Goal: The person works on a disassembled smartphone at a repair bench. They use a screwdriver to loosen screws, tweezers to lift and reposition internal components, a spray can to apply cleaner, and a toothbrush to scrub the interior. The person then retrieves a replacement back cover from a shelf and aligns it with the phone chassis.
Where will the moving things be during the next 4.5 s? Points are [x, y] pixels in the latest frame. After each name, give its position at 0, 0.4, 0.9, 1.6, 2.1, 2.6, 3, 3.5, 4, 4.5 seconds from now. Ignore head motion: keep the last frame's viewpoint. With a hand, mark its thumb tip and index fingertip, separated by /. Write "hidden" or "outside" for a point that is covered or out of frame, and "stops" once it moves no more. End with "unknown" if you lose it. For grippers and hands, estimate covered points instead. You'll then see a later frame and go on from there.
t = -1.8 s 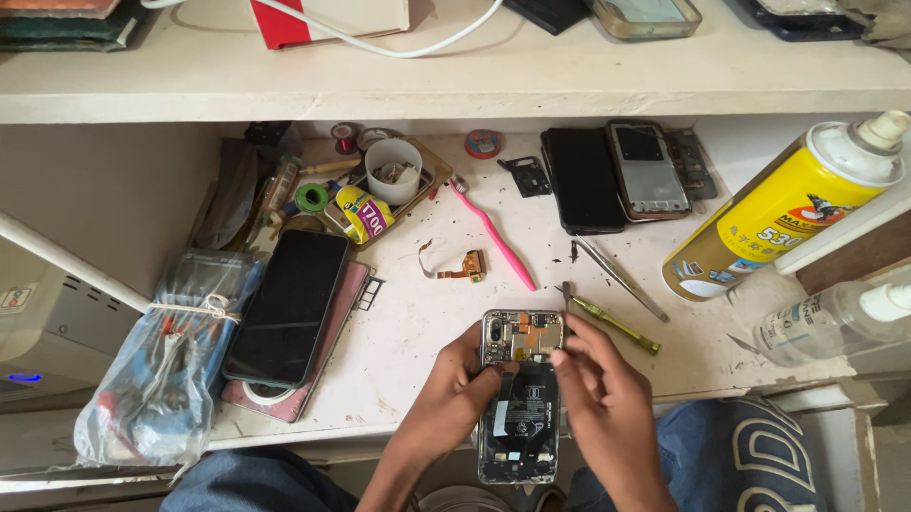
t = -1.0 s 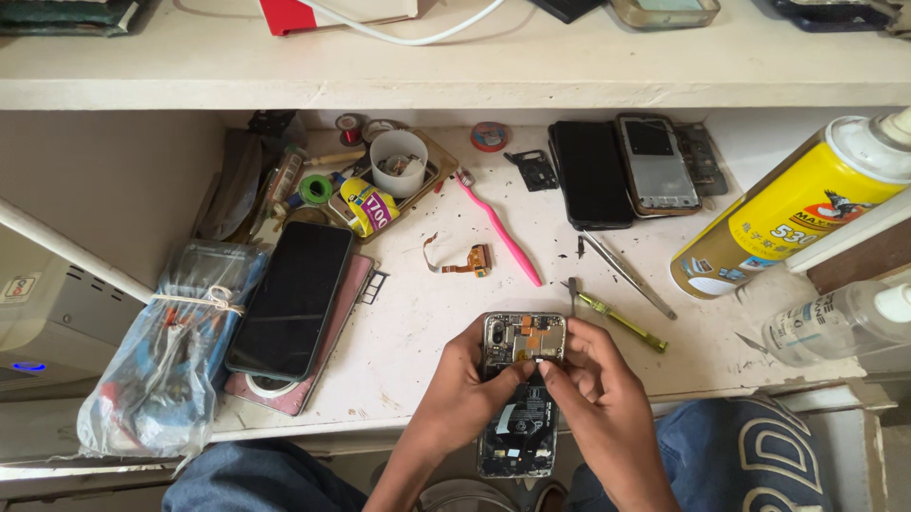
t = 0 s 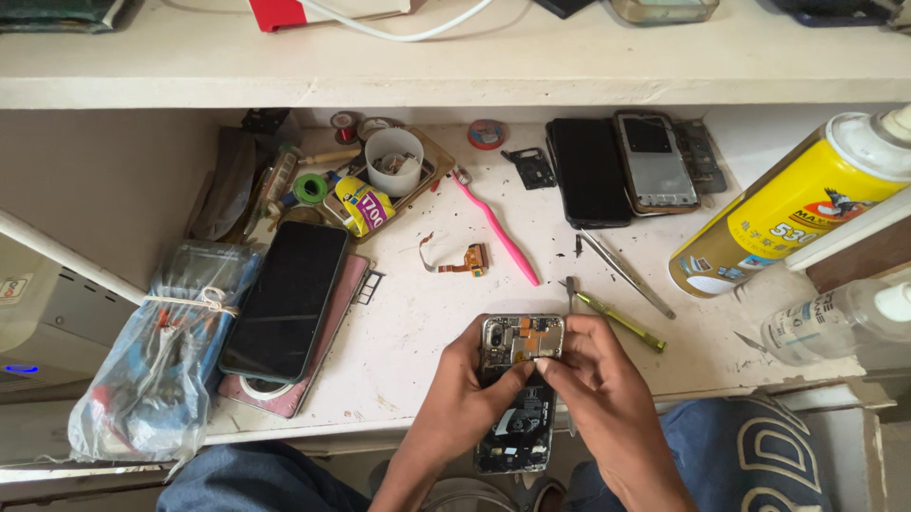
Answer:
right hand: [543, 366]/[551, 330] [547, 371]/[552, 325] [548, 368]/[552, 328] [547, 368]/[552, 333] [553, 372]/[549, 332] [553, 372]/[551, 345] [549, 365]/[551, 352] [556, 368]/[559, 358] [556, 371]/[547, 353] [554, 368]/[550, 357]

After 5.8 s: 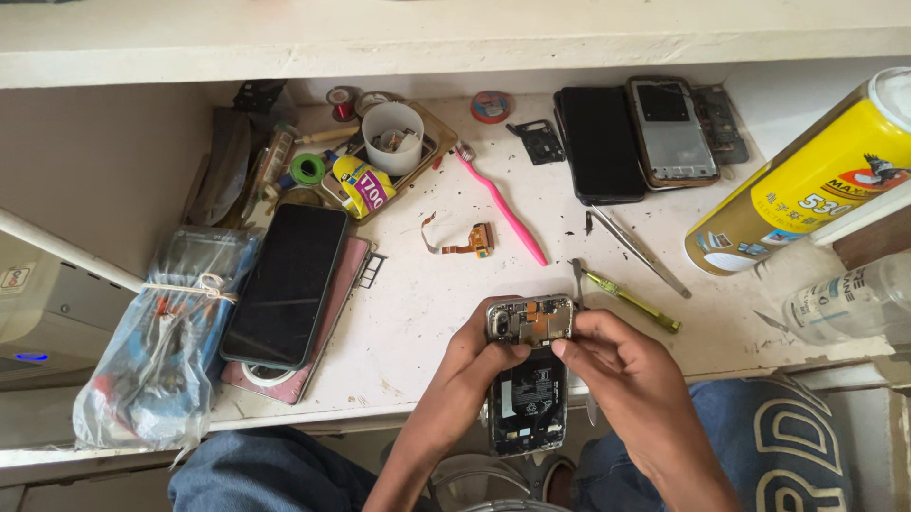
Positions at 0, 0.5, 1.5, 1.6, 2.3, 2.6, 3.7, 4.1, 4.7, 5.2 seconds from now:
opened smartphone chassis: [528, 375] [528, 376] [529, 376] [528, 377] [538, 373] stops
left hand: [517, 350]/[530, 315] [518, 353]/[531, 315] [518, 360]/[530, 323] [519, 361]/[529, 323] [518, 348]/[537, 322] [523, 351]/[544, 317] [518, 347]/[519, 323] [526, 349]/[536, 328] [529, 345]/[537, 343] [521, 334]/[530, 321]
right hand: [561, 349]/[557, 336] [561, 351]/[556, 335] [563, 352]/[559, 344] [562, 351]/[560, 341] [580, 348]/[572, 339] [589, 344]/[584, 331] [586, 345]/[577, 337] [588, 345]/[577, 338] [577, 345]/[572, 340] [564, 361]/[562, 337]

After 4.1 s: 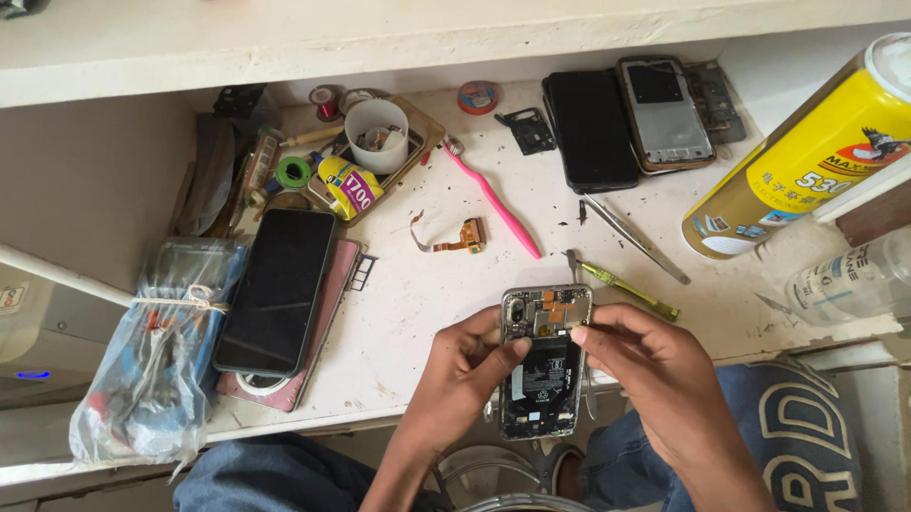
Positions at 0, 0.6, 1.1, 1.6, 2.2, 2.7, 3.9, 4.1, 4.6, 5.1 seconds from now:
opened smartphone chassis: [542, 363] [542, 365] [537, 361] [548, 342] [552, 326] [551, 327] [563, 334] [564, 335] [560, 334] [557, 332]
left hand: [522, 344]/[532, 322] [525, 341]/[533, 338] [516, 330]/[526, 315] [542, 362]/[541, 300] [542, 367]/[538, 301] [540, 367]/[539, 303] [549, 376]/[550, 319] [550, 377]/[550, 321] [548, 376]/[549, 316] [552, 389]/[542, 304]
right hand: [585, 338]/[575, 330] [574, 338]/[570, 332] [562, 355]/[559, 330] [585, 338]/[581, 312] [586, 344]/[583, 296] [593, 335]/[585, 291] [615, 317]/[596, 314] [618, 317]/[599, 319] [611, 309]/[591, 314] [610, 306]/[583, 302]

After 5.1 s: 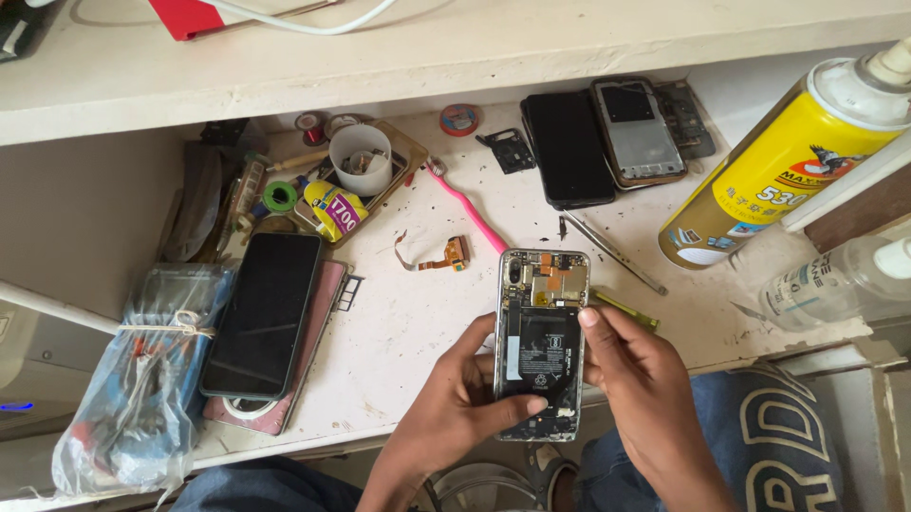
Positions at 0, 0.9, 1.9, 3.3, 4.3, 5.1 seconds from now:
opened smartphone chassis: [541, 346] [490, 335] [481, 329] [505, 363] [507, 375] [547, 413]
white phone back cover: hidden outside outside outside outside [564, 397]
left hand: [537, 402]/[525, 319] [499, 350]/[476, 290] [514, 329]/[471, 277] [513, 360]/[486, 305] [500, 387]/[488, 337] [504, 409]/[524, 363]
right hand: [592, 319]/[566, 315] [548, 342]/[549, 310] [548, 317]/[548, 287] outside outside [586, 475]/[592, 425]

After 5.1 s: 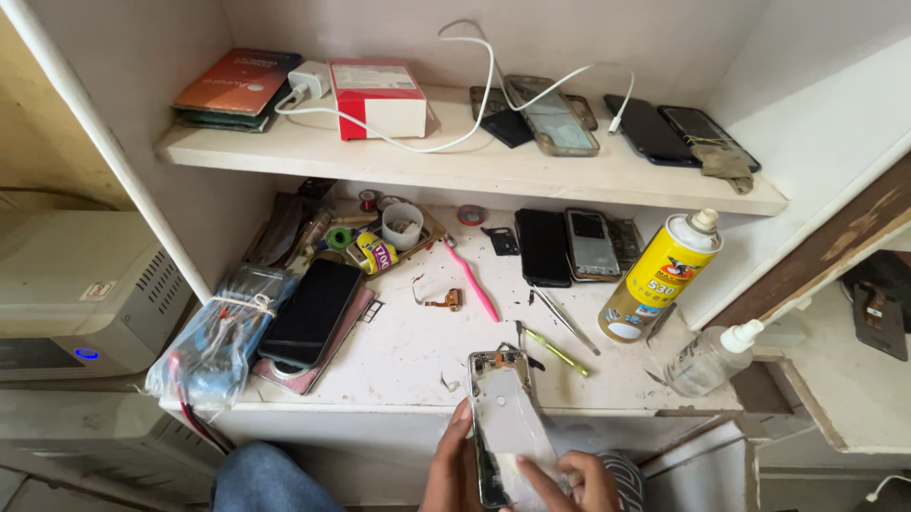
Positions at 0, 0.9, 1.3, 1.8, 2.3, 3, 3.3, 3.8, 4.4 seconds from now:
opened smartphone chassis: [498, 430] [509, 433] [512, 432] [519, 444] [522, 450] [521, 444] [519, 441] [525, 432] [535, 433]
white phone back cover: [514, 430] [519, 432] [516, 431] [522, 446] [524, 451] [524, 445] [521, 442] [526, 432] [537, 433]
left hand: [466, 416]/[487, 393] [490, 420]/[497, 396] [486, 421]/[498, 399] [497, 430]/[501, 416] [500, 433]/[501, 423] [516, 455]/[505, 419] [512, 451]/[505, 414] [515, 486]/[521, 418] [519, 474]/[510, 435]
right hand: [523, 502]/[534, 459] outside/[529, 454] outside/[521, 462] [552, 410]/[559, 371] [536, 382]/[541, 378] [536, 387]/[532, 372] [540, 395]/[532, 368] [546, 383]/[540, 358] [555, 377]/[548, 358]

